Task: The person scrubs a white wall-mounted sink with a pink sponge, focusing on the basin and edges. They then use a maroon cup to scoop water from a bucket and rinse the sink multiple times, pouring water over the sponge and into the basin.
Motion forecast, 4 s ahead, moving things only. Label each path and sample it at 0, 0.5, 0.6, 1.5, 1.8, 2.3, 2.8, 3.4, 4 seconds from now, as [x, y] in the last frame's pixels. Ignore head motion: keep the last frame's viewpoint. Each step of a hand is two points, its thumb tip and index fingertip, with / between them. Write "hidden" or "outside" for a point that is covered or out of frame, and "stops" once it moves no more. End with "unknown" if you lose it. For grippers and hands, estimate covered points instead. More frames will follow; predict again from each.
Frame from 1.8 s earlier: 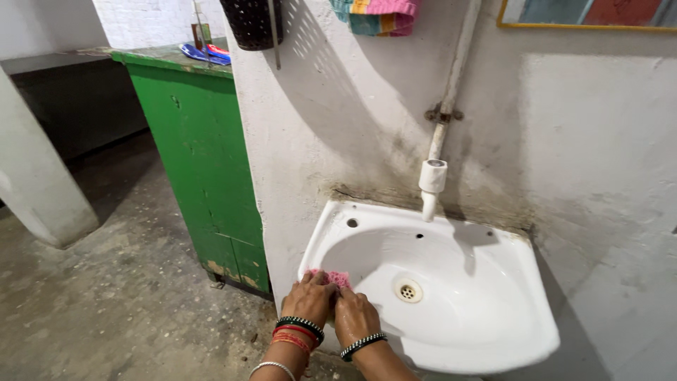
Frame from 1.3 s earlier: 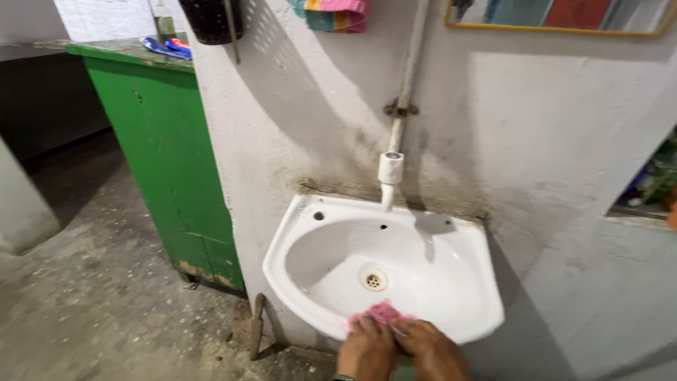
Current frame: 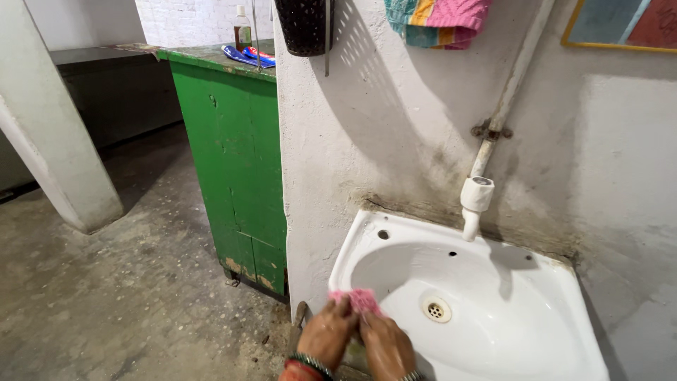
pink and yellow-green scrubbing sponge: [358, 304] [356, 303] [363, 315] [436, 356] [359, 302] [359, 306] [374, 320] [564, 376] [562, 368]
left hand: [345, 328]/[357, 316] [348, 323]/[350, 320] [357, 339]/[359, 332] outside/[430, 376] [353, 320]/[357, 313] [349, 325]/[354, 312] [366, 346]/[367, 340] outside outside
right hand: [367, 327]/[365, 316] [365, 321]/[362, 316] [373, 338]/[372, 334] outside/[444, 377] [362, 335]/[363, 333] [367, 343]/[367, 337] [389, 354]/[382, 347] outside/[566, 378] outside/[559, 368]

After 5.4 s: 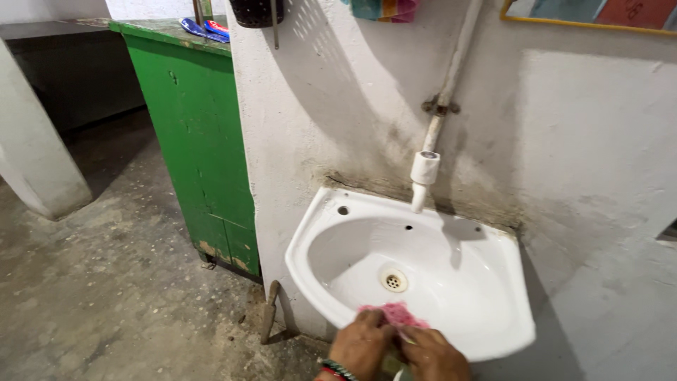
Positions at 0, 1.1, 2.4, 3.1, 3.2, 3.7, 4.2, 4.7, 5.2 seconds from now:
pink and yellow-green scrubbing sponge: [395, 317] [310, 257] [376, 315] [496, 336] [499, 330] [500, 331] [490, 326] [379, 316] [319, 267]
left hand: [383, 358]/[389, 336] [300, 271]/[307, 266] [361, 346]/[372, 324] [481, 371]/[485, 332] [482, 364]/[486, 326] [480, 364]/[488, 327] [476, 363]/[474, 324] [356, 340]/[370, 310] [297, 292]/[320, 266]
right hand: [413, 359]/[398, 337] [311, 288]/[313, 291] [396, 355]/[387, 338] [514, 374]/[502, 349] [520, 369]/[505, 344] [514, 368]/[500, 345] [496, 362]/[493, 336] [386, 357]/[376, 335] [318, 301]/[316, 298]

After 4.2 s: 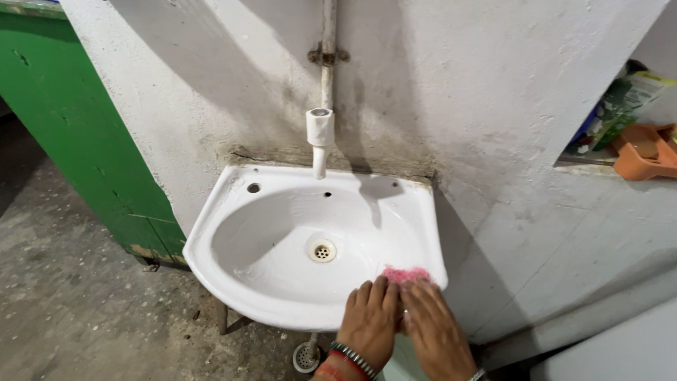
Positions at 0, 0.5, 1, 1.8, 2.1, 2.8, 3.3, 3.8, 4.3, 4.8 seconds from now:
pink and yellow-green scrubbing sponge: [404, 279] [296, 291] [229, 252] [407, 280] [328, 294] [414, 277] [397, 292] [415, 285] [421, 272] [336, 296]
left hand: [393, 317]/[389, 280] [271, 321]/[283, 287] [207, 283]/[230, 251] [400, 310]/[395, 277] [312, 330]/[318, 293] [404, 309]/[401, 276] [389, 331]/[387, 293] [414, 327]/[407, 289] [419, 311]/[410, 274] [323, 334]/[328, 297]
right hand: [411, 313]/[408, 288] [307, 329]/[296, 310] [233, 287]/[233, 284] [423, 309]/[412, 291] [353, 330]/[332, 312] [433, 301]/[416, 283] [418, 325]/[399, 312] [430, 317]/[423, 301] [441, 298]/[424, 280] [365, 328]/[339, 314]

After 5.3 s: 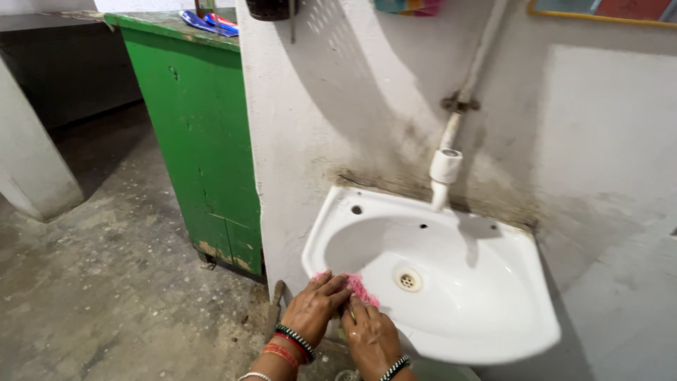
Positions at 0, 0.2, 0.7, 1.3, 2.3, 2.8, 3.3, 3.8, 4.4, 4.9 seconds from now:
pink and yellow-green scrubbing sponge: [352, 288] [333, 263] [332, 268] [426, 330] [404, 324] [355, 287] [440, 326] hidden hidden [470, 319]
left hand: [333, 304]/[347, 288] [319, 273]/[334, 262] [316, 287]/[333, 267] [414, 351]/[415, 322] [398, 315]/[389, 309] [356, 274]/[344, 280] [435, 328]/[426, 319] [392, 311]/[381, 310] [388, 317]/[379, 320] [456, 338]/[453, 336]
right hand: [351, 324]/[347, 306] [332, 297]/[328, 279] [338, 304]/[334, 294] [449, 339]/[428, 323] [408, 324]/[402, 311] [356, 290]/[360, 301] [450, 325]/[436, 323] [399, 313]/[395, 314] [406, 319]/[393, 318] [500, 321]/[462, 319]

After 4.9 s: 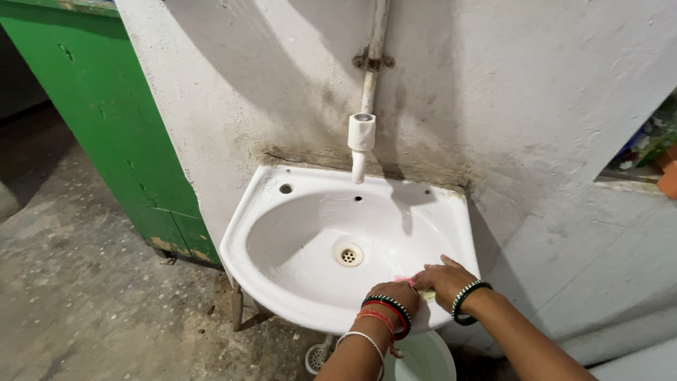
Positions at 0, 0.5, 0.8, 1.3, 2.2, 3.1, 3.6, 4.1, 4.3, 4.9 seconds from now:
pink and yellow-green scrubbing sponge: [415, 286] [342, 287] [422, 289] [339, 289] [341, 296] [337, 291] [394, 292] [368, 291] [427, 288] [365, 291]
left hand: [400, 307]/[400, 304] [338, 292]/[326, 298] [411, 293]/[406, 295] [334, 284]/[322, 296] [333, 284]/[318, 295] [332, 287]/[315, 294] [390, 289]/[379, 296] [360, 290]/[348, 294] [410, 295]/[406, 299] [353, 288]/[341, 291]
right hand: [443, 285]/[408, 287] [365, 299]/[348, 295] [452, 287]/[414, 285] [349, 300]/[343, 298] [351, 300]/[342, 298] [353, 292]/[337, 289] [402, 289]/[391, 290] [390, 291]/[366, 289] [449, 284]/[418, 286] [368, 289]/[360, 286]

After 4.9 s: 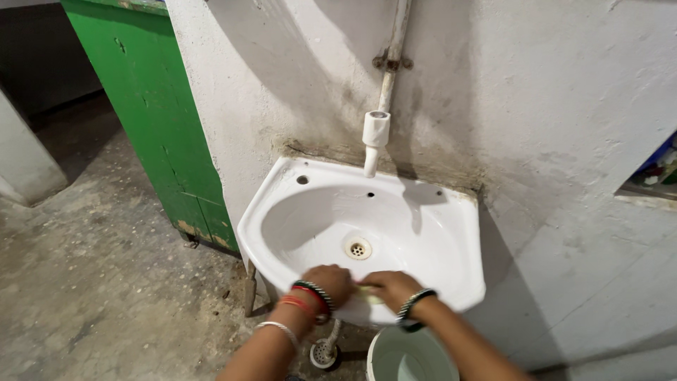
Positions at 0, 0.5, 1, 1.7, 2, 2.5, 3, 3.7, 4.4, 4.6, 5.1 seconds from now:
pink and yellow-green scrubbing sponge: [364, 291] [364, 298] [312, 274] [281, 228] [284, 241] [272, 231] [264, 223] [366, 295] [317, 269] [380, 288] [312, 264]
left hand: [352, 286]/[341, 289] [342, 295]/[343, 296] [290, 268]/[292, 259] [286, 250]/[289, 229] [277, 256]/[288, 230] [258, 249]/[263, 221] [257, 241]/[264, 218] [353, 285]/[345, 289] [300, 285]/[312, 264] [367, 311]/[372, 290] [295, 284]/[306, 265]
right hand: [367, 289]/[360, 286] [371, 302]/[362, 294] [313, 274]/[309, 270] [301, 259]/[295, 242] [303, 259]/[296, 248] [277, 252]/[279, 248] [264, 246]/[269, 240] [366, 289]/[365, 288] [329, 291]/[322, 284] [393, 309]/[385, 292] [317, 291]/[311, 283]

